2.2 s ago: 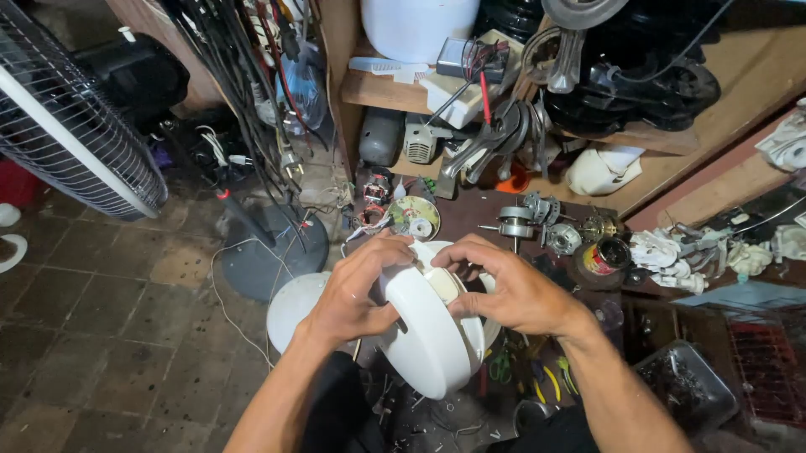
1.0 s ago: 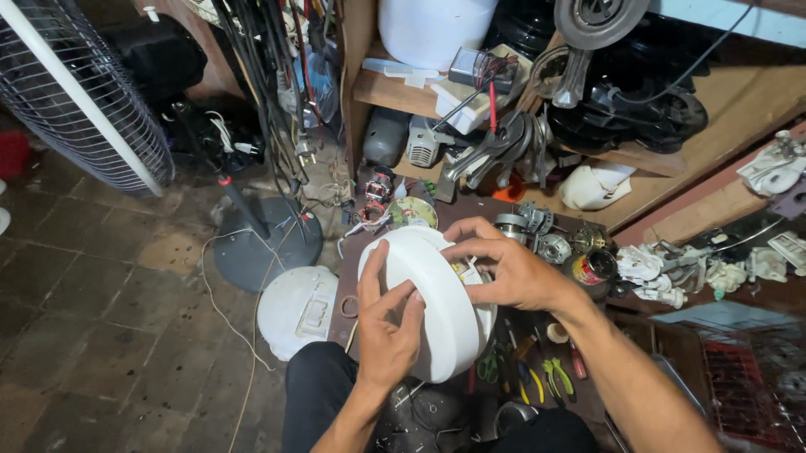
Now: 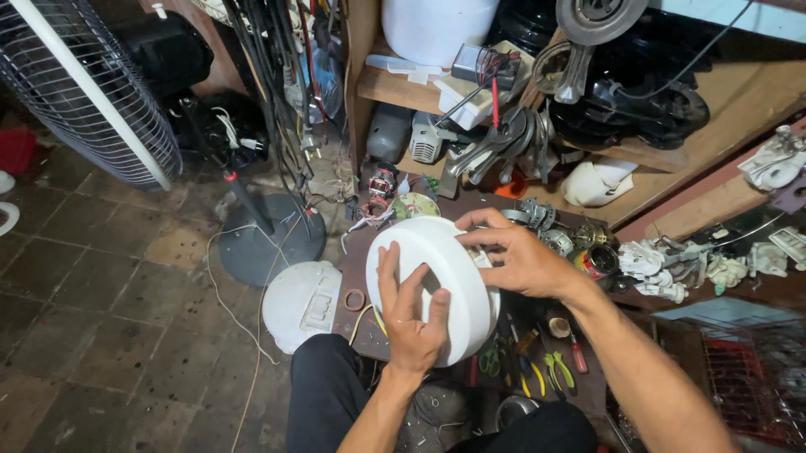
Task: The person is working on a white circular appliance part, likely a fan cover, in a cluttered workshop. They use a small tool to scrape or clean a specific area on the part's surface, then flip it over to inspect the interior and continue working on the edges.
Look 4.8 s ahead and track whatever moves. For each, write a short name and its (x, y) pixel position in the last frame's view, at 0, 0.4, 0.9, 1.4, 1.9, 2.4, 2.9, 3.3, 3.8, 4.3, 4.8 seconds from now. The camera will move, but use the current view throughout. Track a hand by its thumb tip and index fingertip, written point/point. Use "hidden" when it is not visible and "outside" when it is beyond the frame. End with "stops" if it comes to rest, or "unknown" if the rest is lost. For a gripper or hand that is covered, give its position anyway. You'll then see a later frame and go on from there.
left hand: (441, 291)/(431, 268) (508, 296)/(465, 247) (512, 290)/(470, 245) (511, 288)/(471, 246) (512, 287)/(471, 245) (512, 289)/(470, 247) (511, 289)/(471, 246) (511, 290)/(471, 246) (509, 293)/(469, 257) (510, 291)/(469, 251) (504, 291)/(468, 244)
right hand: (465, 279)/(449, 247) (493, 264)/(484, 232) (496, 269)/(487, 241) (495, 275)/(487, 245) (498, 275)/(489, 246) (501, 275)/(489, 246) (505, 252)/(489, 242) (496, 259)/(488, 244) (492, 260)/(487, 247) (491, 259)/(487, 245) (485, 257)/(487, 247)

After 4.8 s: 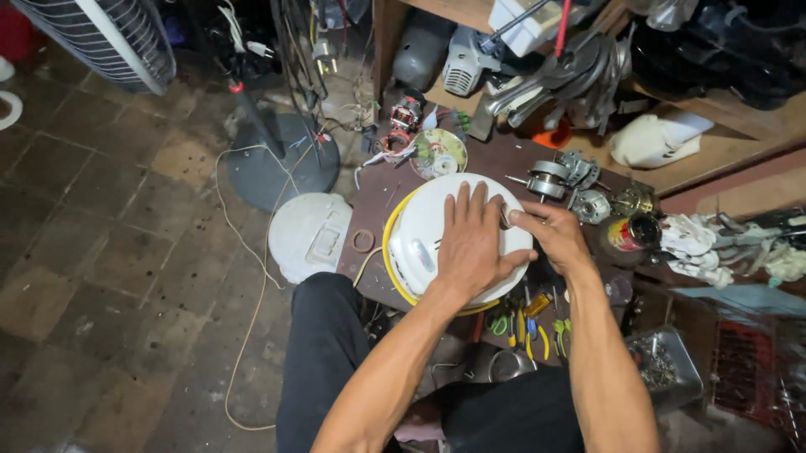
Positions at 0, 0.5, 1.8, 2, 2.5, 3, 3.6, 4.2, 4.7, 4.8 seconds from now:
left hand: (533, 257)/(500, 198) (404, 263)/(390, 243) (514, 244)/(507, 219) (511, 245)/(502, 216) (508, 247)/(492, 203) stops
right hand: (514, 213)/(517, 201) (513, 214)/(517, 202) (515, 217)/(519, 206) (503, 218)/(510, 209) (508, 223)/(511, 205) (501, 231)/(501, 212) (508, 234)/(505, 215) (503, 237)/(504, 218) stops

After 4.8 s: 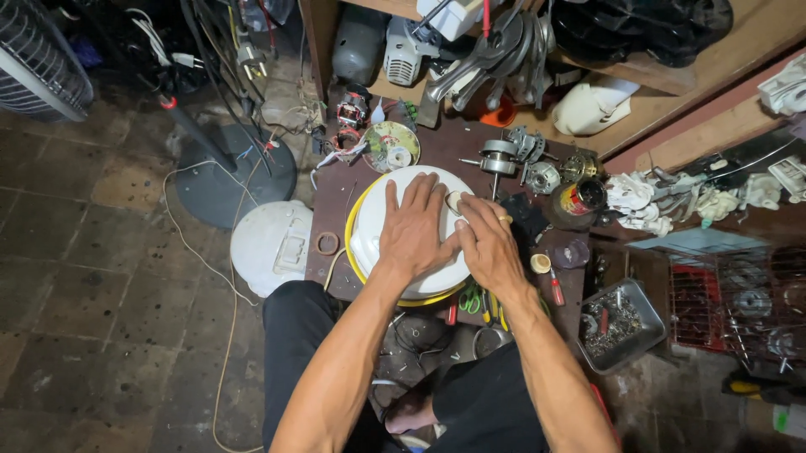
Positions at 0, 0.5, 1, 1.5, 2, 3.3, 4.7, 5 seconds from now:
left hand: (464, 228)/(443, 188) (462, 225)/(443, 187) (464, 226)/(443, 187) (467, 226)/(449, 188) (472, 226)/(456, 200) stops

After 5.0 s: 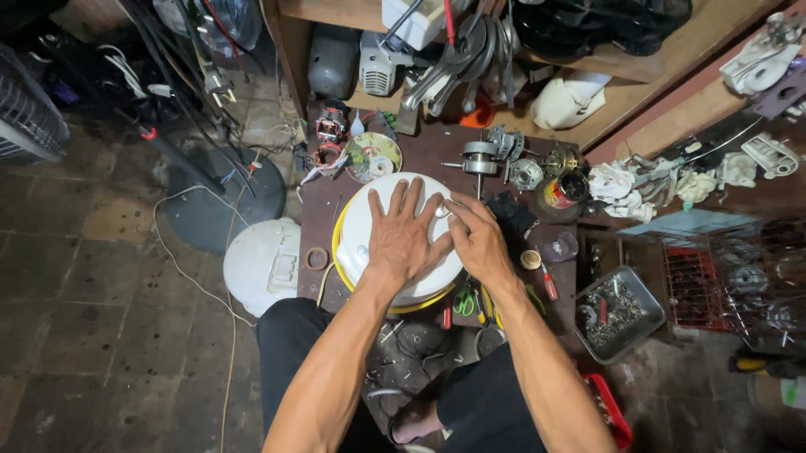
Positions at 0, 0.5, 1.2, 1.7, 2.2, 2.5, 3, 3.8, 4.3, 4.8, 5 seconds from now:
right hand: (452, 219)/(444, 203) (449, 218)/(443, 205) (450, 218)/(444, 204) (448, 217)/(444, 204) (444, 221)/(443, 203) (448, 210)/(448, 199) (447, 203)/(451, 196) (447, 202)/(448, 195) (449, 202)/(448, 195) (453, 213)/(452, 198) (460, 221)/(445, 204)

